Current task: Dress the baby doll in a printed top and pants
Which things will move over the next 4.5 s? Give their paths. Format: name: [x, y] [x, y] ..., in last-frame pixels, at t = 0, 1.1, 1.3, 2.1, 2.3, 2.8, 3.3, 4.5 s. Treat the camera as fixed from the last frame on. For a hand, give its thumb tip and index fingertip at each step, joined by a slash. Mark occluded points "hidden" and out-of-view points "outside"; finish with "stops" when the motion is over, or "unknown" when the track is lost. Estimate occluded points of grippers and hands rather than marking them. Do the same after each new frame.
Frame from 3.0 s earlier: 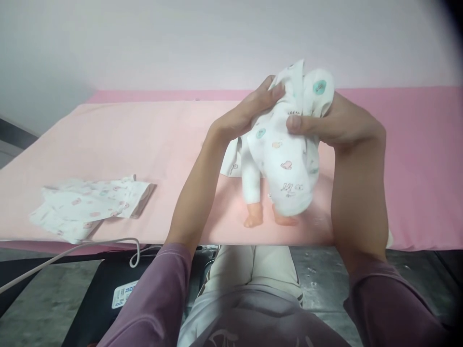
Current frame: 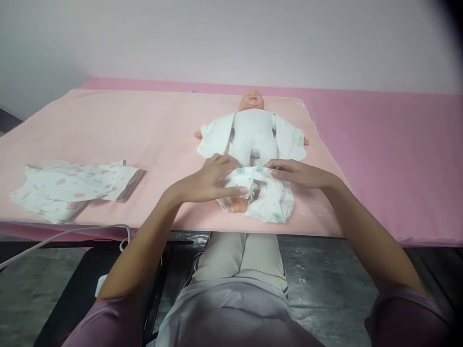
white printed baby pants: [259, 193] [264, 179] [266, 182] [267, 180] [266, 179] [266, 182] [262, 183] [270, 187]
left hand: [245, 192]/[245, 178] [264, 157]/[259, 173] [260, 176]/[248, 180] [264, 177]/[266, 179] [261, 169]/[267, 171] [263, 162]/[269, 163] [258, 171]/[266, 160] [265, 191]/[267, 183]
right hand: [269, 176]/[266, 180] [286, 176]/[270, 166] [282, 179]/[273, 168] [276, 172]/[268, 160] [272, 175]/[265, 160] [271, 201]/[261, 182] [270, 174]/[261, 157] [281, 180]/[267, 171]

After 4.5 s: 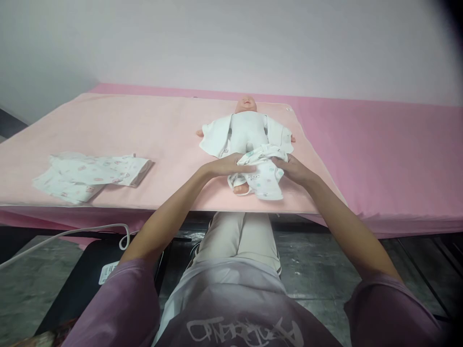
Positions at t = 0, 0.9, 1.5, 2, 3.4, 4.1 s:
white printed baby pants: [261, 171] [262, 177] [270, 188] [265, 186] [254, 177] [249, 166]
left hand: [257, 173]/[259, 169] [257, 181]/[262, 174] [259, 186]/[263, 175] [257, 189]/[261, 170] [253, 161]/[243, 168] [235, 147]/[231, 155]
right hand: [269, 162]/[259, 159] [263, 183]/[263, 166] [277, 194]/[278, 188] [269, 193]/[268, 177] [254, 162]/[268, 163] [265, 147]/[270, 153]

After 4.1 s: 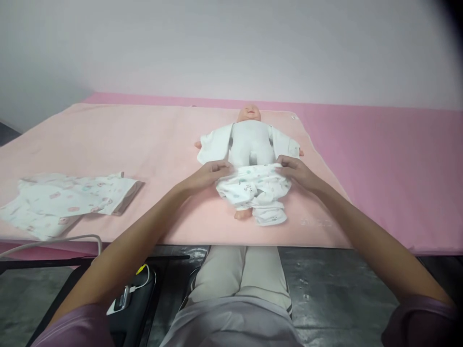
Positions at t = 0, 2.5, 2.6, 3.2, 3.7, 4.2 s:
white printed baby pants: [255, 190] [254, 170] [250, 172] [250, 168] [248, 165] [248, 175]
left hand: [238, 169]/[233, 176] [233, 128]/[231, 135] [232, 125]/[230, 133] [227, 138]/[223, 138] [221, 200]/[219, 197] [238, 237]/[235, 220]

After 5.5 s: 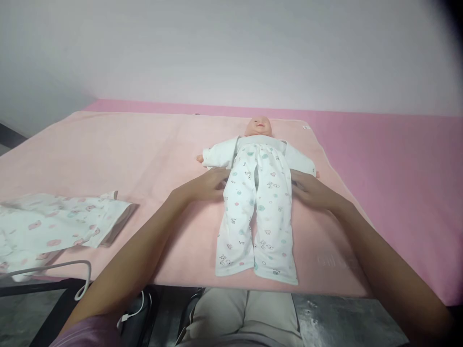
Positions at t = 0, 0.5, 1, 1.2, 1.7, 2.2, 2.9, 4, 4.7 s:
white printed baby pants: [257, 210] [261, 202] [262, 200] [261, 221] stops
white printed baby top: [258, 149] [258, 149] [258, 149] [258, 153] [258, 155] stops
right hand: [288, 186]/[280, 188] [275, 187]/[272, 182] [272, 194]/[274, 190] [289, 179]/[293, 182] [304, 165]/[302, 163] [286, 183]/[285, 178] [269, 125]/[269, 124] [266, 161]/[268, 159] [261, 158]/[270, 158]

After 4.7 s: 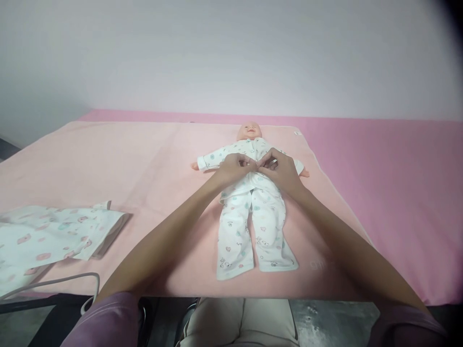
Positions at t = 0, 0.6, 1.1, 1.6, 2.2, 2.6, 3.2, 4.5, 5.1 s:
left hand: [259, 166]/[253, 172] [255, 163]/[252, 165] [253, 154]/[249, 156] [254, 154]/[251, 155] [252, 151]/[252, 154] [256, 148]/[251, 157] [254, 149]/[249, 154] [252, 136]/[250, 140] [245, 140]/[241, 137]
right hand: [253, 166]/[262, 166] [260, 160]/[262, 168] [256, 153]/[257, 153] [255, 152]/[257, 150] [252, 151]/[257, 147] [251, 152]/[258, 148] [259, 149]/[261, 148] [252, 142]/[255, 138] [258, 139]/[260, 137]

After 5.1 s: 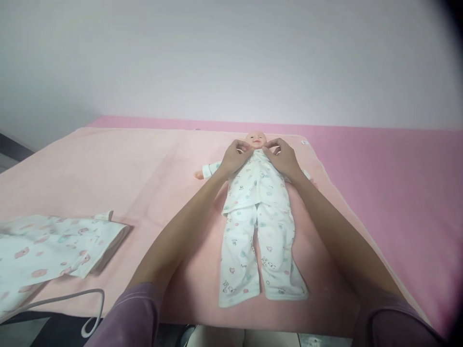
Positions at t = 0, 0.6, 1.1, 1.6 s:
left hand: [251, 150]/[248, 147] [209, 162]/[204, 167] [205, 167]/[207, 163] [235, 227]/[228, 208]
right hand: [266, 150]/[267, 148] [301, 166]/[304, 171] [311, 168]/[305, 167] [289, 226]/[289, 216]

